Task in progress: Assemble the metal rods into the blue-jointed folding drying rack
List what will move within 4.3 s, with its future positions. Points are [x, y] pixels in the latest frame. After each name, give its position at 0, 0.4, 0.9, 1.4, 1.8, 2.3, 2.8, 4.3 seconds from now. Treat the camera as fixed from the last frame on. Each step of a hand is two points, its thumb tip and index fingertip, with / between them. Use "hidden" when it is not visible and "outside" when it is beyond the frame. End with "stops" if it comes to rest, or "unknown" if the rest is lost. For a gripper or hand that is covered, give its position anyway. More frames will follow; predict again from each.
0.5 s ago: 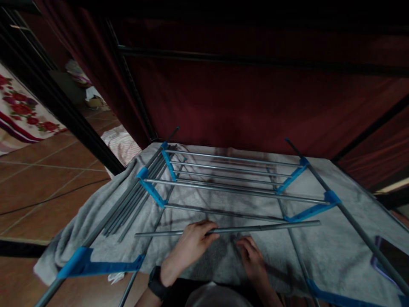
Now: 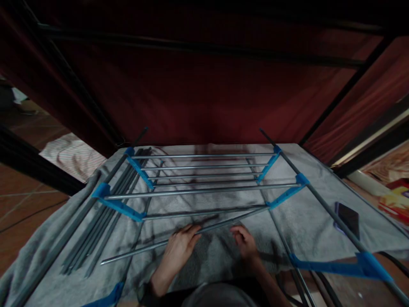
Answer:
gray metal rod: [195, 232] [197, 230] [202, 229] [206, 227] [205, 226] [211, 225] [212, 225] [207, 225]
left hand: [197, 234]/[202, 229] [201, 233]/[205, 228] [205, 232]/[210, 228] [191, 232]/[195, 228] [187, 231]/[191, 228] [184, 230]/[189, 227] [182, 229]/[187, 227] [188, 230]/[187, 226]
right hand: [234, 232]/[230, 233] [252, 221]/[251, 219] [256, 217]/[254, 217] [259, 218]/[257, 216] [260, 217]/[258, 214] [257, 218]/[255, 216] [259, 221]/[258, 217] unknown

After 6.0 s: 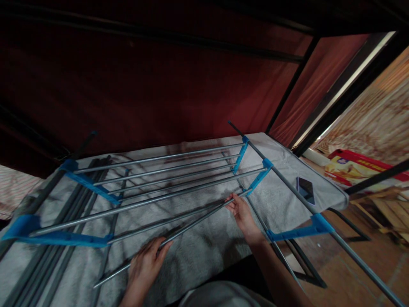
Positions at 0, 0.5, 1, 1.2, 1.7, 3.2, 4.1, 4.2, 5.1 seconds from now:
gray metal rod: [189, 227] [189, 226] [188, 225] [188, 226] [184, 226] [188, 215] [190, 215] [189, 214] [183, 215]
left hand: [169, 244]/[167, 241] [171, 243]/[169, 239] [171, 243]/[168, 237] [170, 242]/[168, 237] [171, 239]/[168, 235] [167, 225]/[166, 223] [168, 223]/[167, 221] [168, 223]/[167, 221] [166, 226]/[164, 222]

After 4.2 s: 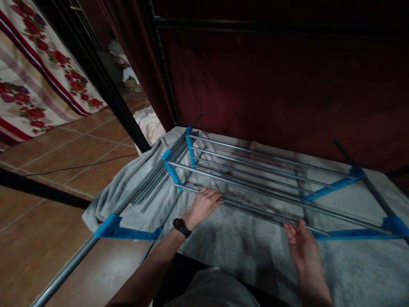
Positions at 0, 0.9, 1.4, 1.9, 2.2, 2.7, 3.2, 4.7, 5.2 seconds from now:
gray metal rod: [240, 207] [237, 204] [236, 203] [240, 207] [241, 207] [237, 202] [233, 204] [227, 203] [228, 204]
blue-jointed drying rack frame: [247, 195] [247, 195] [247, 195] [247, 195] [247, 195] [247, 195] [236, 190] [231, 188] [232, 191]
left hand: [223, 202]/[222, 199] [222, 203]/[220, 199] [223, 203]/[221, 200] [224, 205]/[222, 202] [220, 203]/[221, 195] [165, 171]/[179, 177] [168, 169]/[184, 178] [171, 169]/[181, 175] [175, 170]/[181, 175]
right hand: [299, 223]/[298, 225] [301, 219]/[301, 225] [301, 219]/[292, 222] [259, 220]/[256, 211] [258, 217]/[250, 207] [260, 217]/[252, 208] [228, 210]/[224, 199] [183, 186]/[182, 186] [183, 185]/[182, 183]

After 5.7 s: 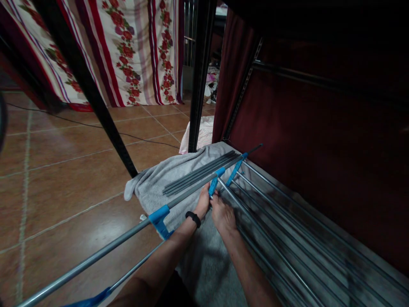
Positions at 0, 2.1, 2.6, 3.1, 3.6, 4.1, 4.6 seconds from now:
gray metal rod: [252, 254] [268, 258] [271, 265] [274, 259] stops
gray metal rod: [302, 209] [302, 209] [302, 209] [302, 209] [302, 209] [280, 208] [326, 198]
blue-jointed drying rack frame: [267, 244] hidden [275, 258] [272, 253] stops
right hand: [213, 202]/[212, 196] [238, 230]/[237, 222] [255, 246]/[251, 238] [261, 291]/[255, 270] [317, 203]/[309, 204] [287, 226]/[281, 223] [315, 202]/[308, 196]

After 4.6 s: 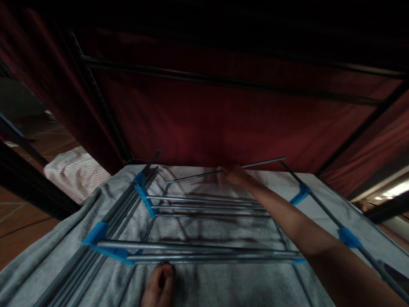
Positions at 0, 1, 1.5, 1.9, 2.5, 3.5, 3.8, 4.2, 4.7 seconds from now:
gray metal rod: [224, 170] [204, 189] [197, 182] [210, 182] stops
left hand: [171, 268]/[172, 270] [241, 193]/[240, 177] [223, 186]/[217, 184] [228, 186]/[221, 187] stops
right hand: [225, 173]/[221, 171] [230, 189]/[225, 189] [256, 189]/[241, 172] [308, 177]/[299, 176] [303, 184]/[294, 184] stops

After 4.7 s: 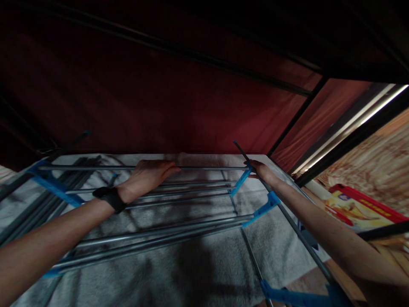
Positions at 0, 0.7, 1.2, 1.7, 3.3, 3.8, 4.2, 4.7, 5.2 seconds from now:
gray metal rod: [155, 168] [154, 169] [156, 167] [173, 169] hidden [180, 173] stops
blue-jointed drying rack frame: [165, 234] [165, 234] [165, 235] [172, 236] [183, 231] stops
left hand: [177, 169]/[174, 171] [178, 169]/[174, 173] [179, 168]/[176, 171] [182, 173]/[178, 172] [72, 174]/[65, 174] [70, 180]/[62, 179] [70, 179]/[65, 177] [71, 178]/[66, 177] [73, 175]/[69, 174]
right hand: [248, 162]/[244, 164] [249, 162]/[244, 164] [249, 163]/[243, 164] [242, 168]/[239, 165] unknown

